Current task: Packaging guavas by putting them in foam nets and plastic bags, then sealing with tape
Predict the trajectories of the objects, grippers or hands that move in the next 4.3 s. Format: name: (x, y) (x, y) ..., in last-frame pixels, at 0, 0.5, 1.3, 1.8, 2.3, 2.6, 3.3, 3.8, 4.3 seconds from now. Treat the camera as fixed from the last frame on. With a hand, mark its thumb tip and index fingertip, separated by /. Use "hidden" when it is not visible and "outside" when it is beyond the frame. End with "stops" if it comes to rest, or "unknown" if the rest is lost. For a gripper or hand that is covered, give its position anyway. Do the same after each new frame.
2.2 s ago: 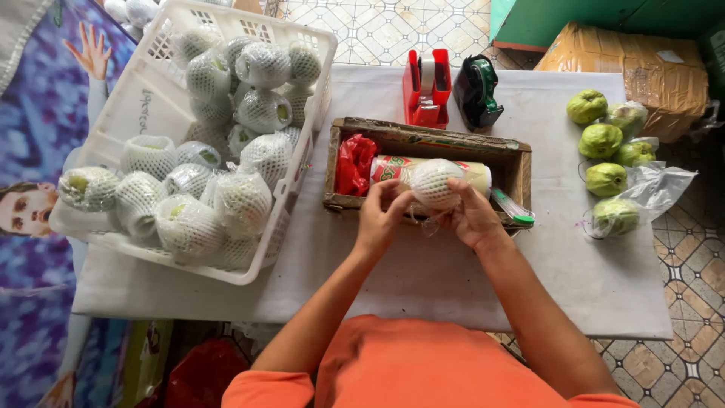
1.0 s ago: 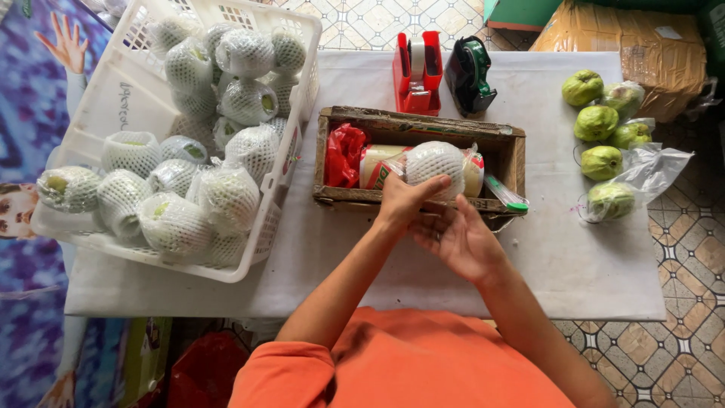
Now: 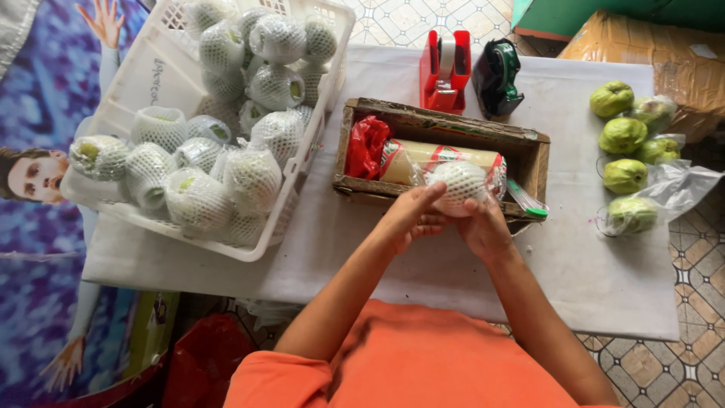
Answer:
guava in white foam net: (458, 188) (454, 194) (444, 233) (439, 241) (437, 242) (437, 240) (430, 238) (417, 255) (432, 255)
green utility knife: (527, 201) (527, 201) (527, 201) (518, 188) (556, 164) (475, 174) (468, 197) (572, 220) (527, 180)
left hand: (445, 182)/(443, 192) (471, 213)/(448, 180) (447, 221)/(436, 214) (448, 230)/(435, 222) (443, 234)/(440, 225) (444, 233)/(442, 224) (438, 229)/(424, 222) (421, 251)/(413, 237) (440, 262)/(423, 228)
right hand: (465, 196)/(458, 172) (466, 218)/(471, 181) (453, 263)/(454, 215) (514, 198)/(526, 188) (582, 185)/(569, 166) (491, 190)/(485, 170) (485, 206)/(473, 189) (585, 233)/(571, 213) (531, 180)/(536, 164)

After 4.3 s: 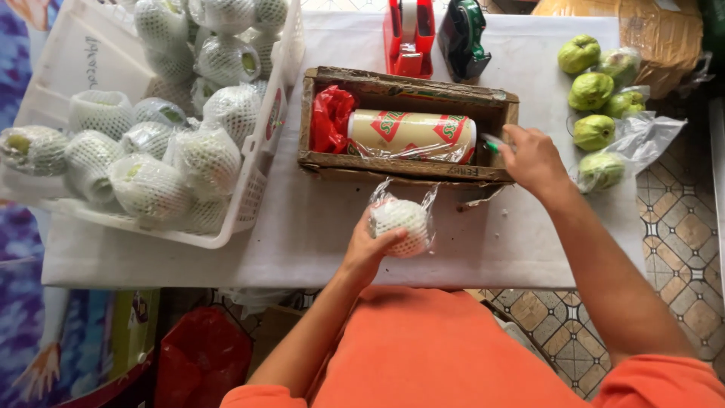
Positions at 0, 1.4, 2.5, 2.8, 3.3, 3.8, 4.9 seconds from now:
guava in white foam net: (401, 227) (294, 222) (142, 54) (180, 73) (169, 79) stops
guava in white foam net: (101, 113) (101, 113) (101, 113) (101, 113) (104, 116) (41, 71) (351, 205)
green utility knife: (494, 145) (497, 171) stops
left hand: (410, 233)/(392, 201) (257, 232)/(250, 194) (154, 72)/(117, 25) (197, 89)/(160, 30) (144, 127)/(121, 106) (83, 89)/(59, 48) (365, 220)/(361, 175)
right hand: (498, 145)/(503, 128) (294, 260)/(304, 194) (267, 221)/(273, 179) (285, 213)/(291, 175) (262, 211)/(259, 182) (271, 212)/(264, 192) (350, 244)/(378, 181)

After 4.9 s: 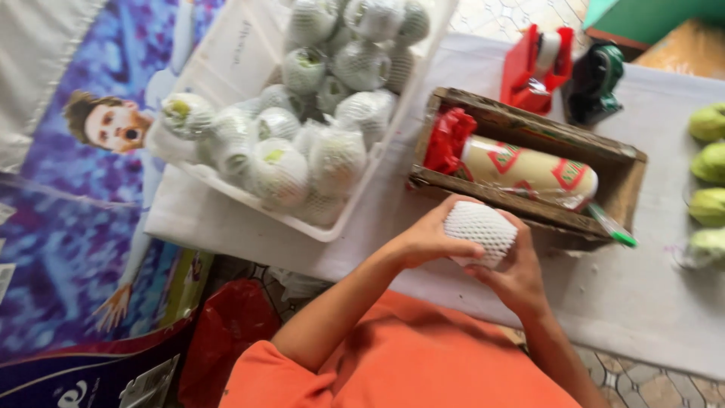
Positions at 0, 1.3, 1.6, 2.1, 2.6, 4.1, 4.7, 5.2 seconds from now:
guava in white foam net: (480, 235) (496, 250) (505, 249) (549, 258) (549, 258) (534, 251) (549, 241) (547, 208)
roll of plastic cling wrap: (528, 173) (528, 173) (528, 173) (530, 171) (534, 175) (552, 178) stops
left hand: (483, 251)/(479, 203) (499, 260)/(475, 231) (513, 239)/(475, 246) (521, 235)/(494, 221) (498, 185)/(489, 180) (616, 173)/(622, 173) (619, 172)/(620, 172) (640, 156)/(632, 165)
right hand: (457, 269)/(497, 212) (498, 261)/(503, 234) (541, 237)/(544, 232) (575, 188)/(578, 186) (609, 180)/(611, 181) (509, 245)/(528, 224) (565, 247)/(534, 225) (532, 202)/(551, 179)

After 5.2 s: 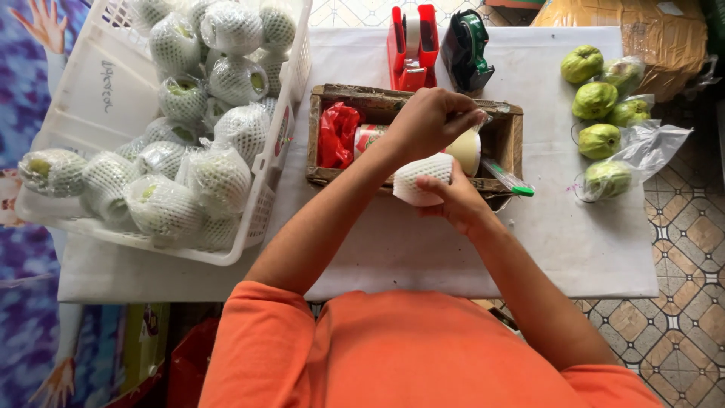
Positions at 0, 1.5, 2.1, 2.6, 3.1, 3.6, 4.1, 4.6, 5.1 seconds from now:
guava in white foam net: (424, 180) (425, 154) (428, 160) (434, 153) (429, 164) (433, 165) (433, 167) (435, 169) (432, 174)
left hand: (479, 115)/(477, 124) (410, 223)/(413, 207) (442, 154)/(423, 147) (444, 163)/(411, 139) (441, 187)/(413, 145) (395, 169)/(397, 176) (407, 185)/(406, 183) (406, 156)/(410, 163) (434, 171)/(424, 158)
right hand: (416, 177)/(439, 152) (437, 150)/(443, 147) (432, 172)/(441, 147) (457, 172)/(428, 178) (444, 142)/(431, 155) (444, 143)/(433, 154) (446, 146)/(436, 158) (441, 157)/(436, 159) (421, 189)/(433, 156)

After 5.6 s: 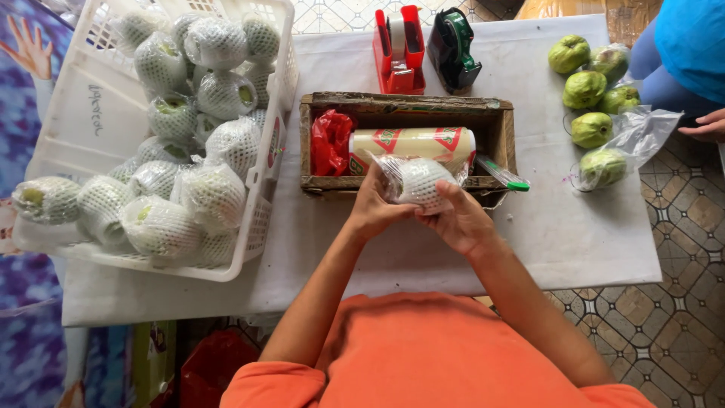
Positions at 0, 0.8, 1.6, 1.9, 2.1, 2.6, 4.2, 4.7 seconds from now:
guava in white foam net: (423, 186) (418, 213) (419, 218) (416, 218) (414, 218) (408, 226) (340, 244) (308, 257)
green utility knife: (503, 175) (489, 166) (447, 170) (405, 179) (414, 177) (492, 174) (498, 170) (498, 170)
left hand: (422, 210)/(399, 158) (418, 198)/(406, 193) (412, 207)/(407, 206) (407, 206)/(401, 205) (407, 209)/(398, 208) (403, 220)/(393, 215) (329, 246)/(328, 230) (300, 258)/(292, 235)
right hand: (438, 180)/(424, 184) (491, 162)/(494, 154) (468, 177)/(452, 153) (416, 179)/(400, 167) (431, 179)/(412, 165) (516, 177)/(493, 165) unknown

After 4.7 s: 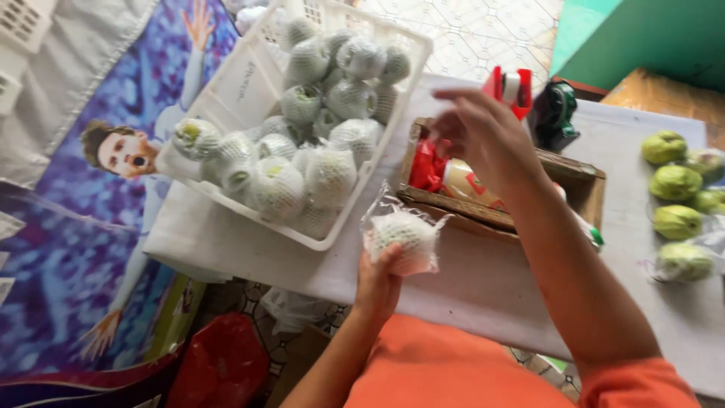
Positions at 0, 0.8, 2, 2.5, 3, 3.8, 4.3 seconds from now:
guava in white foam net: (402, 243) (399, 217) (387, 234) (378, 231) (392, 223) (372, 211) (371, 220)
left hand: (399, 240)/(391, 220) (364, 191)/(366, 193) (380, 189)/(375, 193) (268, 46)/(258, 40) (283, 43)/(287, 38) (359, 168)/(352, 168) (363, 200)/(353, 195)
right hand: (465, 106)/(443, 90) (405, 232)/(399, 200) (369, 267)/(383, 206) (366, 262)/(380, 201) (382, 249)/(401, 204) (361, 240)/(374, 183) (360, 251)/(372, 192)

